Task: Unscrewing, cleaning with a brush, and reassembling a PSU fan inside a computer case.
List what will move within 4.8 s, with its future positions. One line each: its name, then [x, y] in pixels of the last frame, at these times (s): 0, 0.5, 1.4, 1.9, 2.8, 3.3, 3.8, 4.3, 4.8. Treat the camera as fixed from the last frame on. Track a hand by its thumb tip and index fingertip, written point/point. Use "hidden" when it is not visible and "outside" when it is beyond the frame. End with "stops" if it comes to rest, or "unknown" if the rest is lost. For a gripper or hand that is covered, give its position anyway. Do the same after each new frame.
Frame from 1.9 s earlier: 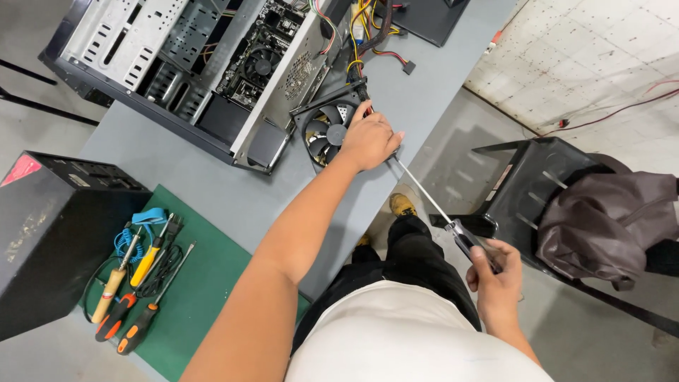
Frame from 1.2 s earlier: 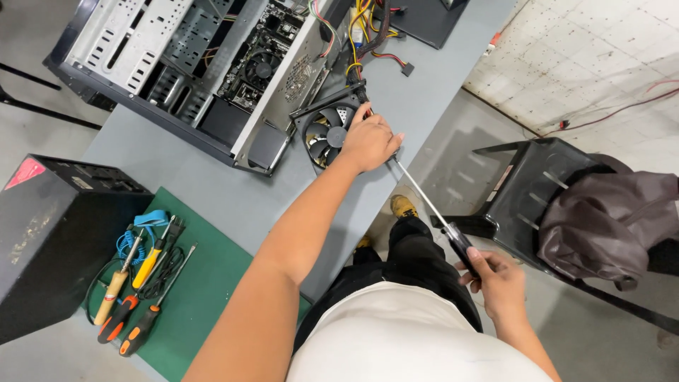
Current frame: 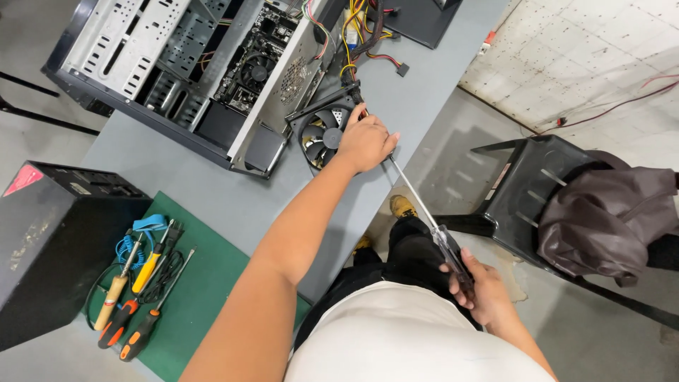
long screwdriver with dark translucent handle: [433, 223] [431, 225] [430, 221] [483, 179] [392, 33] [402, 21] stops
power supply body with fan and cables: [332, 138] [332, 138] [335, 139] [337, 138] [340, 138] [344, 125] stops
blue and yellow paintbrush: [351, 35] [351, 35] [351, 35] [351, 35] [351, 35] [351, 35] [347, 26] [339, 76] [345, 98]
left hand: [398, 133]/[376, 151] [398, 135]/[377, 151] [400, 134]/[381, 149] [399, 137]/[392, 132] [383, 174]/[324, 159] [360, 175]/[316, 132] [374, 156]/[307, 115] [373, 156]/[299, 118] [371, 157]/[296, 120]
right hand: [466, 251]/[446, 266] [461, 255]/[451, 260] [456, 248]/[446, 272] [515, 203]/[523, 221] [431, 53]/[423, 33] [394, 12]/[386, 8] [365, 52]/[357, 43] [347, 108]/[359, 99] [341, 110]/[354, 111]

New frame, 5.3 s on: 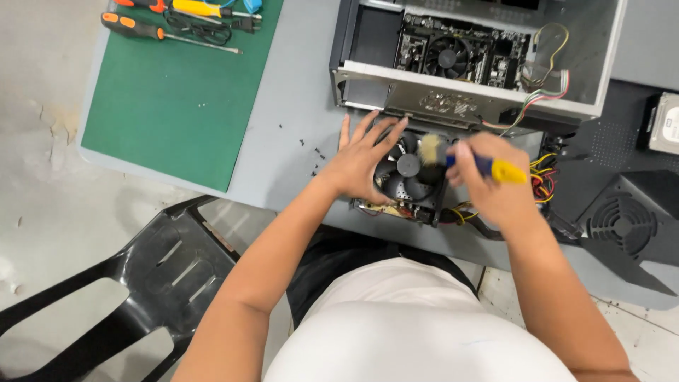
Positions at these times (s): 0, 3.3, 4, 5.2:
blue and yellow paintbrush: [472, 161] [455, 200] [449, 191] [426, 155]
left hand: [387, 202]/[407, 116] [315, 327]/[250, 331] [382, 197]/[407, 124] [381, 198]/[412, 120]
right hand: [452, 153]/[444, 165] [413, 173]/[413, 166] [401, 179]/[401, 168] [413, 154]/[413, 143]

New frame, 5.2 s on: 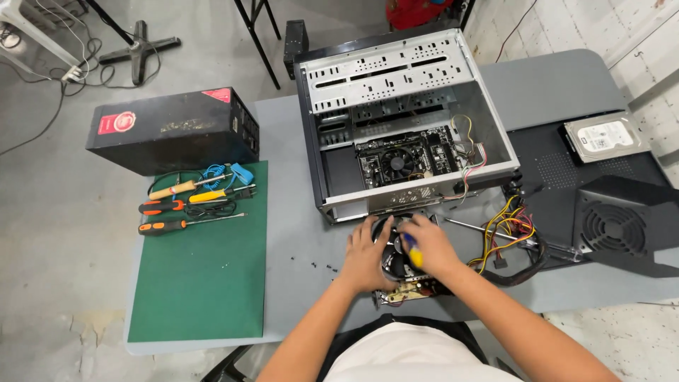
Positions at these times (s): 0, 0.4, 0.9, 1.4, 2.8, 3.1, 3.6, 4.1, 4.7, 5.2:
black power supply cover with fan grille: [615, 227] [615, 227] [615, 227] [615, 227] [615, 227] [638, 210] [597, 222] [613, 231] [601, 222] [662, 234]
blue and yellow paintbrush: [408, 243] [411, 237] [431, 233] [431, 240] [619, 260] [658, 253] outside outside outside outside
left hand: [395, 288]/[391, 217] [399, 287]/[385, 213] [402, 296]/[401, 221] [401, 298]/[398, 224] [422, 272]/[396, 219] [512, 259]/[512, 240] [567, 226]/[604, 195] [571, 241]/[589, 167] [597, 250]/[559, 167] outside/[644, 173]
right hand: [405, 241]/[400, 232] [405, 230]/[401, 225] [414, 241]/[412, 234] [407, 242]/[407, 238] [615, 265]/[614, 233] [668, 260]/[666, 259] outside outside [662, 271]/[668, 273] outside

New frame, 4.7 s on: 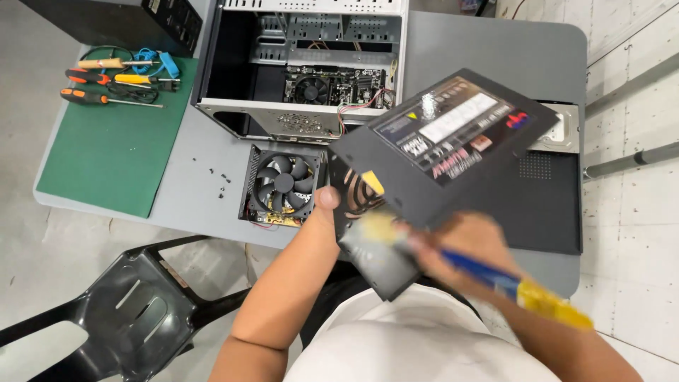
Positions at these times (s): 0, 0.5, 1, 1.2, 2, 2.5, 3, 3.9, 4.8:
black power supply cover with fan grille: [408, 180] [409, 190] [450, 204] [442, 197] [399, 139] [337, 169] [243, 176] [234, 180] [302, 192]
blue and yellow paintbrush: [472, 267] [527, 219] [578, 235] [620, 235] [468, 280] [441, 263] [343, 203] [282, 247] [318, 282]
left hand: [351, 191]/[381, 111] [392, 238]/[390, 115] [428, 196]/[405, 160] [414, 179]/[418, 206] [341, 150]/[369, 184] [275, 194]/[299, 217] [175, 198]/[191, 232] [166, 217]/[196, 248] [242, 216]/[259, 249]
right hand: [430, 237]/[438, 242] [487, 192]/[481, 198] [475, 200]/[487, 166] [594, 166]/[556, 146] [392, 242]/[390, 232] [374, 213]/[374, 220] [252, 158]/[266, 148] [210, 217]/[220, 207] [261, 245]/[261, 239]

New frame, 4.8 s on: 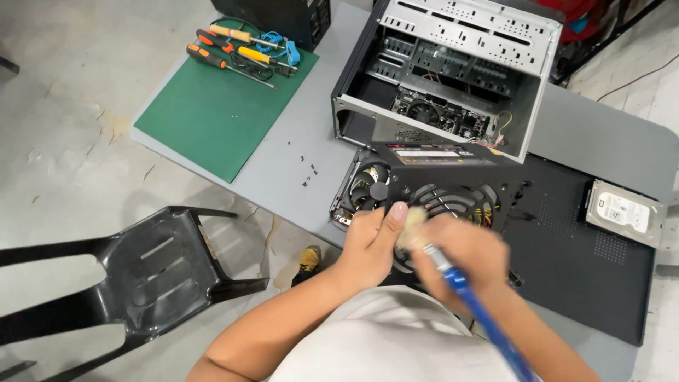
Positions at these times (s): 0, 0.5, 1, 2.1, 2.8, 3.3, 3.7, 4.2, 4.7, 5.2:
black power supply cover with fan grille: [446, 207] [416, 196] [467, 245] [345, 178] [381, 196] [381, 197] [374, 200] [378, 201] [374, 196] [373, 196]
blue and yellow paintbrush: [467, 295] [490, 310] [553, 285] [565, 254] stops
left hand: [397, 212]/[397, 247] [367, 179]/[382, 218] [435, 219]/[437, 256] [305, 169]/[316, 175] [355, 161]/[357, 179] [347, 169]/[345, 158] [336, 197]/[330, 194] [340, 194]/[337, 188] [351, 207]/[342, 155] [373, 233]/[393, 170]
right hand: [420, 244]/[423, 238] [423, 251]/[425, 252] [493, 217]/[500, 210] [449, 209]/[443, 203] [415, 199]/[419, 192] [417, 203]/[424, 198] [404, 210]/[417, 207] [407, 209]/[416, 215] [397, 218]/[405, 230] [399, 221]/[399, 225]

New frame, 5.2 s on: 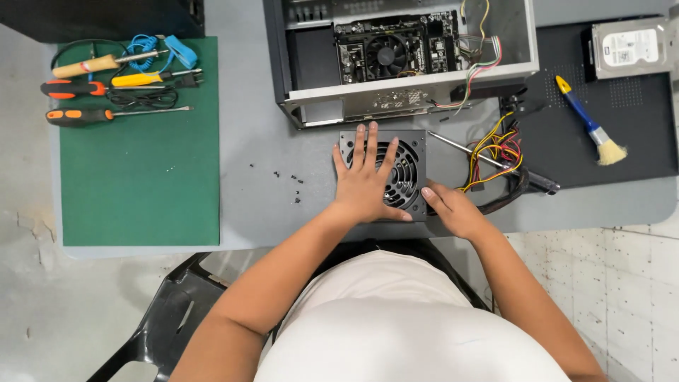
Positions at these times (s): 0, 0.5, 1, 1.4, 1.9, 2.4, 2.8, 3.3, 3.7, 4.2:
long screwdriver with dark translucent handle: [499, 166] [495, 177] [520, 170] [628, 184] [612, 232] [593, 285] [598, 245] [521, 233] [468, 228] [452, 227]
power supply body with fan and cables: [383, 176] [387, 167] [382, 168] [384, 172] [393, 154] [396, 157] stops
black power supply cover with fan grille: [383, 174] [389, 164] [386, 166] [388, 170] [397, 152] stops
left hand: [410, 220]/[395, 140] [403, 217]/[414, 136] [423, 201]/[421, 140] [404, 219]/[437, 167] [387, 200]/[443, 174] [415, 201]/[434, 185] [324, 237]/[322, 225] [300, 200]/[294, 197] [296, 191]/[290, 198] [307, 198]/[306, 198]
right hand: [425, 188]/[421, 185] [515, 214]/[524, 182] [515, 207]/[527, 193] [599, 215]/[618, 201] [578, 238]/[578, 222] [591, 284]/[586, 256] [658, 216]/[642, 210] [604, 198]/[584, 186] [552, 203]/[536, 193] [549, 214]/[535, 200]

